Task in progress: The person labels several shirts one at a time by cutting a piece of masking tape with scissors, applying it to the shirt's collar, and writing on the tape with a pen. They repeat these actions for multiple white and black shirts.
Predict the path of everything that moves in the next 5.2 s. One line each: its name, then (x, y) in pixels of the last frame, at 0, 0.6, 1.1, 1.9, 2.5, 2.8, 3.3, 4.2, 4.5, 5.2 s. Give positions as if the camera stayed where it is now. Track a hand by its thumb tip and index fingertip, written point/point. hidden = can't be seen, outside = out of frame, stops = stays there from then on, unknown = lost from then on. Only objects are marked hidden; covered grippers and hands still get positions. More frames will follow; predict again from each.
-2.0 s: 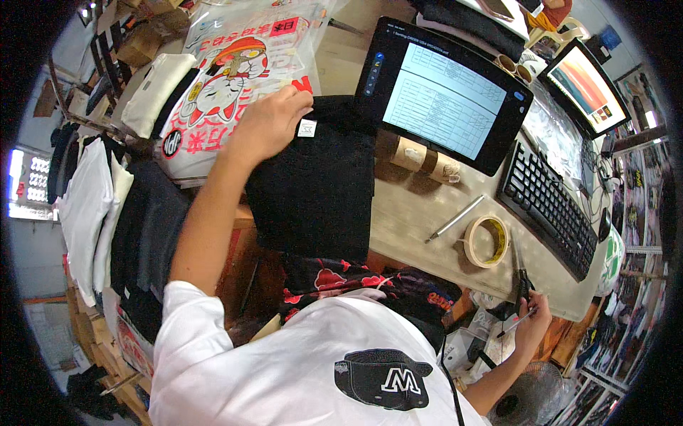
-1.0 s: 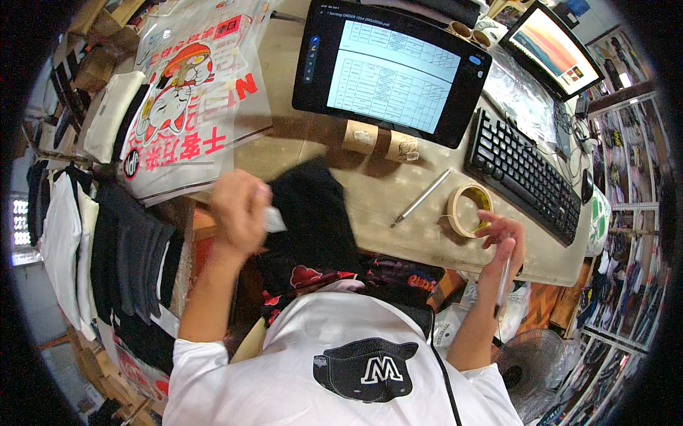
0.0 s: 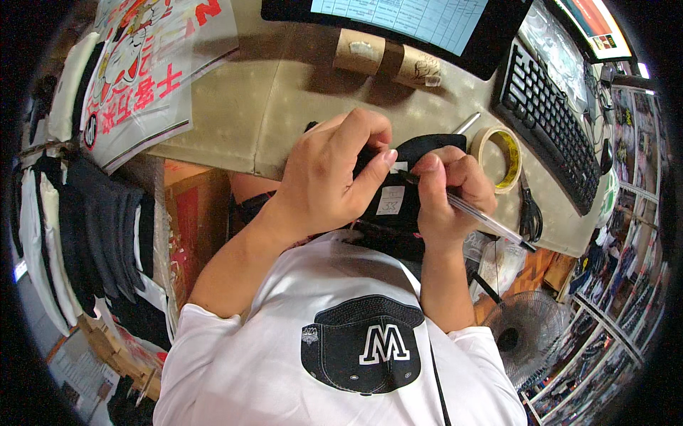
folded black shirt: (397, 202) (395, 204) (394, 204) (398, 198) (180, 345) (149, 418) (143, 290) (121, 336) stops
clear ballpoint pen: (475, 213) (473, 207) (478, 204) (488, 189) (460, 172) hidden hidden (504, 162) (474, 127) (500, 145)
silver stylus: (466, 124) (466, 124) (466, 124) (466, 124) (435, 146) hidden hidden (515, 84) (481, 68) (524, 81)
left hand: (389, 155)/(379, 136) (386, 153)/(376, 137) (385, 153)/(377, 138) (381, 156)/(372, 143) (118, 404)/(112, 389) unknown
right hand: (419, 153)/(434, 183) (425, 149)/(438, 182) (429, 145)/(438, 180) (456, 143)/(453, 170) (456, 151)/(448, 128) (463, 137)/(453, 118) (473, 125)/(460, 105) (499, 66)/(510, 60) (464, 55)/(472, 42) (504, 70)/(510, 61)

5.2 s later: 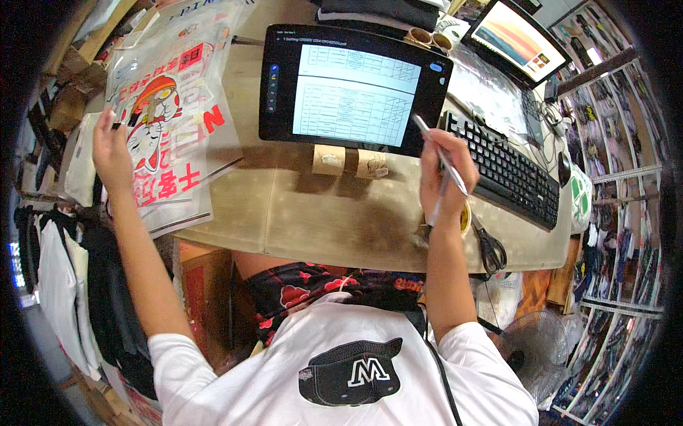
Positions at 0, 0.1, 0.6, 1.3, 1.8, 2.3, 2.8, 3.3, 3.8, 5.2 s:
folded cream shirt: (81, 160) (79, 163) (85, 150) (243, 219) (243, 219) (243, 219) (243, 219) (243, 219) (243, 219) (363, 281)
clear ballpoint pen: (438, 204) (439, 213) (437, 262) (452, 295) (452, 312) (485, 298) (446, 357) (435, 353) (482, 296) (418, 255)
silver stylus: (441, 155) (438, 162) (367, 191) stops
black-handled scissors: (488, 245) (488, 245) (488, 245) (488, 245) (488, 245) (472, 246) (420, 309) (412, 303) (476, 246) (478, 239)
masking tape roll: (459, 218) (459, 218) (459, 218) (411, 244) (412, 264) (419, 243) (447, 208) (452, 218) (434, 210) (434, 210)
left hand: (125, 127)/(112, 109) (98, 156)/(85, 144) (84, 169)/(77, 159) (303, 295)/(284, 256) (382, 273)/(376, 272) (379, 257)/(373, 257) (393, 226)/(397, 231) (405, 238)/(405, 246) (270, 188)/(270, 184) (375, 241)/(363, 228)
right hand: (432, 147)/(434, 139) (425, 155)/(428, 149) (428, 224)/(428, 207) (423, 269)/(427, 258) (418, 289)/(424, 274) (484, 275)/(491, 267) (411, 353)/(428, 330) (395, 329)/(420, 321) (486, 269)/(490, 263) (392, 237)/(398, 226)

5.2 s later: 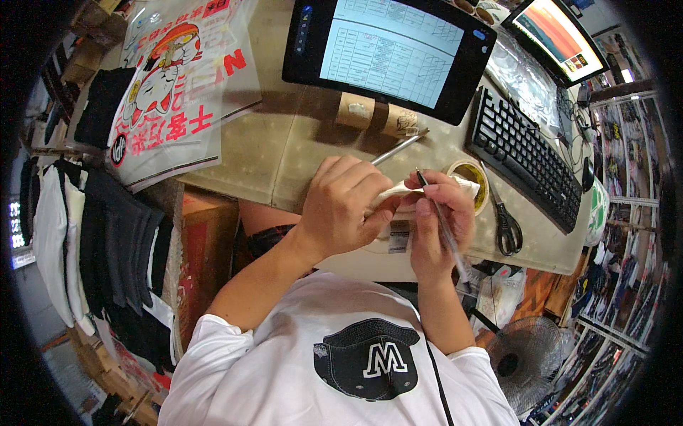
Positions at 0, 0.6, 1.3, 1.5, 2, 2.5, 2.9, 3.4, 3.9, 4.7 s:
folded cream shirt: (379, 247) (386, 241) (386, 244) (387, 244) (386, 245) (399, 235) (318, 273) (123, 324) (124, 334) (124, 334)
folded black shirt: (104, 106) (104, 106) (104, 106) (104, 106) (104, 106) (104, 106) (104, 106) (104, 106) (104, 106) (90, 97)
clear ballpoint pen: (444, 227) (460, 235) (462, 231) (463, 231) (467, 229) (500, 213) (485, 213) (468, 213) (453, 212) (452, 174)
silver stylus: (399, 147) (399, 147) (399, 147) (399, 147) (399, 147) (399, 147) (414, 156) (432, 168) (448, 179) (442, 124)
left hand: (397, 206)/(385, 189) (389, 188)/(375, 191) (389, 189)/(375, 192) (388, 187)/(376, 191) (385, 186)/(374, 190) (389, 200)/(374, 202) (207, 331)/(194, 323) (85, 341)/(82, 342) (83, 122)/(75, 107) (93, 110)/(89, 110)
right hand: (418, 202)/(426, 190) (417, 188)/(431, 216) (420, 186)/(429, 211) (422, 184)/(431, 211) (425, 181)/(434, 210) (501, 192)/(488, 196) (436, 161)/(420, 145) (429, 160)/(413, 143) (448, 173)/(446, 166) (446, 122)/(444, 110)

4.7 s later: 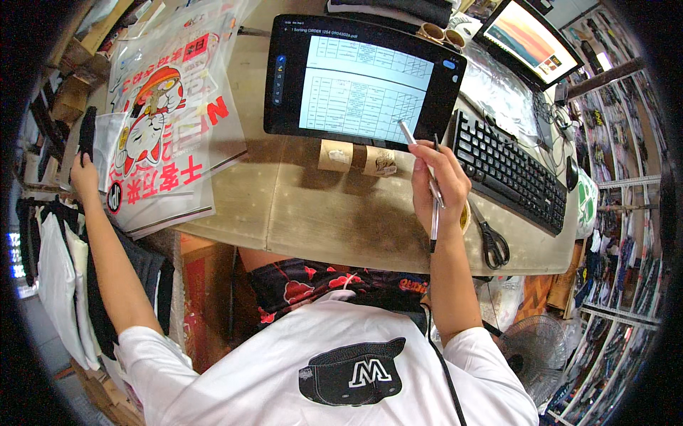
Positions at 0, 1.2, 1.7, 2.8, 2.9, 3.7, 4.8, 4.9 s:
folded black shirt: (87, 133) (239, 185) (237, 191) stops
clear ballpoint pen: (434, 208) (480, 278) (461, 299) (492, 294) (492, 294) (444, 358) (491, 295) (495, 288)
silver stylus: (422, 163) (384, 206) stops
black-handled scissors: (491, 237) (491, 237) (491, 237) (484, 247) (484, 247) (422, 306) (495, 252) (497, 242)
masking tape roll: (463, 216) (463, 216) (438, 241) (429, 245) (429, 246) (465, 223) (441, 226) (441, 226)
left hand: (91, 148)/(86, 147) (268, 236)/(261, 231) (383, 301)/(379, 286) (409, 266)/(394, 271) (407, 264)/(393, 270) (409, 236)/(409, 241) (287, 162)/(284, 158) (226, 145)/(224, 135)
right hand: (426, 158)/(422, 148) (475, 250)/(469, 238) (439, 266)/(441, 252) (489, 275)/(498, 270) (489, 276)/(497, 272) (405, 346)/(429, 332) (498, 278)/(503, 272) (501, 272)/(507, 266)

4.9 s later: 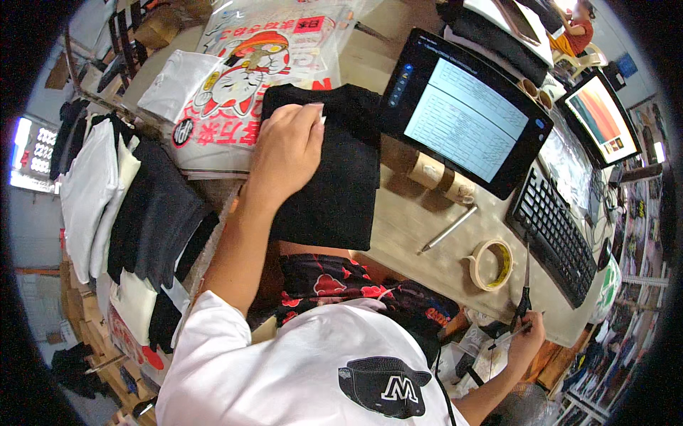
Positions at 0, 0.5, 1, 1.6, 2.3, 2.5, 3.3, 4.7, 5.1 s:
folded black shirt: (326, 176) (317, 170) (323, 179) (428, 282) stops
clear ballpoint pen: (510, 335) (519, 328) (482, 322) (476, 311) (485, 294) stops
left hand: (326, 124)/(324, 114) (315, 93)/(314, 89) (305, 102)/(297, 97) (436, 265)/(438, 254) (435, 249)/(432, 233) stops
right hand: (520, 322)/(526, 318) (531, 304)/(536, 297) (485, 291)/(493, 286) (468, 283)/(465, 263) (461, 250)/(460, 273) (455, 248)/(459, 271) stops

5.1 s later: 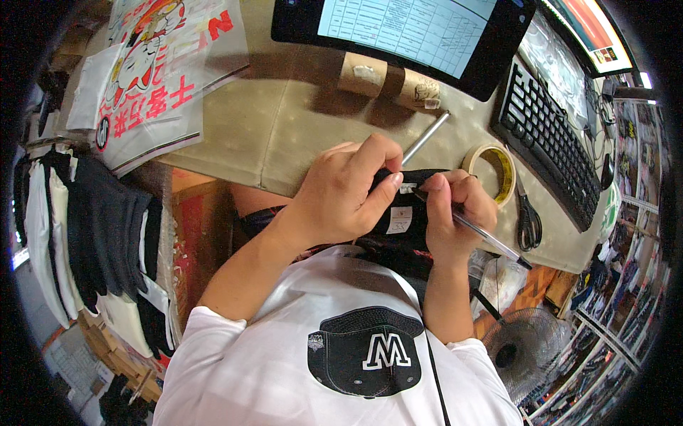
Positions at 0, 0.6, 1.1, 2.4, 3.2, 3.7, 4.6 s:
folded black shirt: (402, 222) (403, 222) (404, 222) (403, 222) (416, 222) outside (138, 312)
clear ballpoint pen: (477, 230) (480, 228) (483, 227) (486, 224) (522, 206) (450, 186) (512, 214)
silver stylus: (424, 138) (424, 138) (424, 138) (424, 138) (424, 138) (451, 138) (515, 139)
left hand: (396, 178)/(391, 161) (396, 178)/(390, 161) (396, 179)/(390, 161) (394, 176)/(387, 161) (394, 187)/(389, 173) outside (87, 312)/(84, 309)
right hand: (429, 174)/(442, 202) (436, 172)/(444, 200) (439, 170)/(447, 200) (444, 167)/(446, 196) (530, 178)/(506, 179) (444, 155)/(432, 136) (501, 130)/(517, 130)

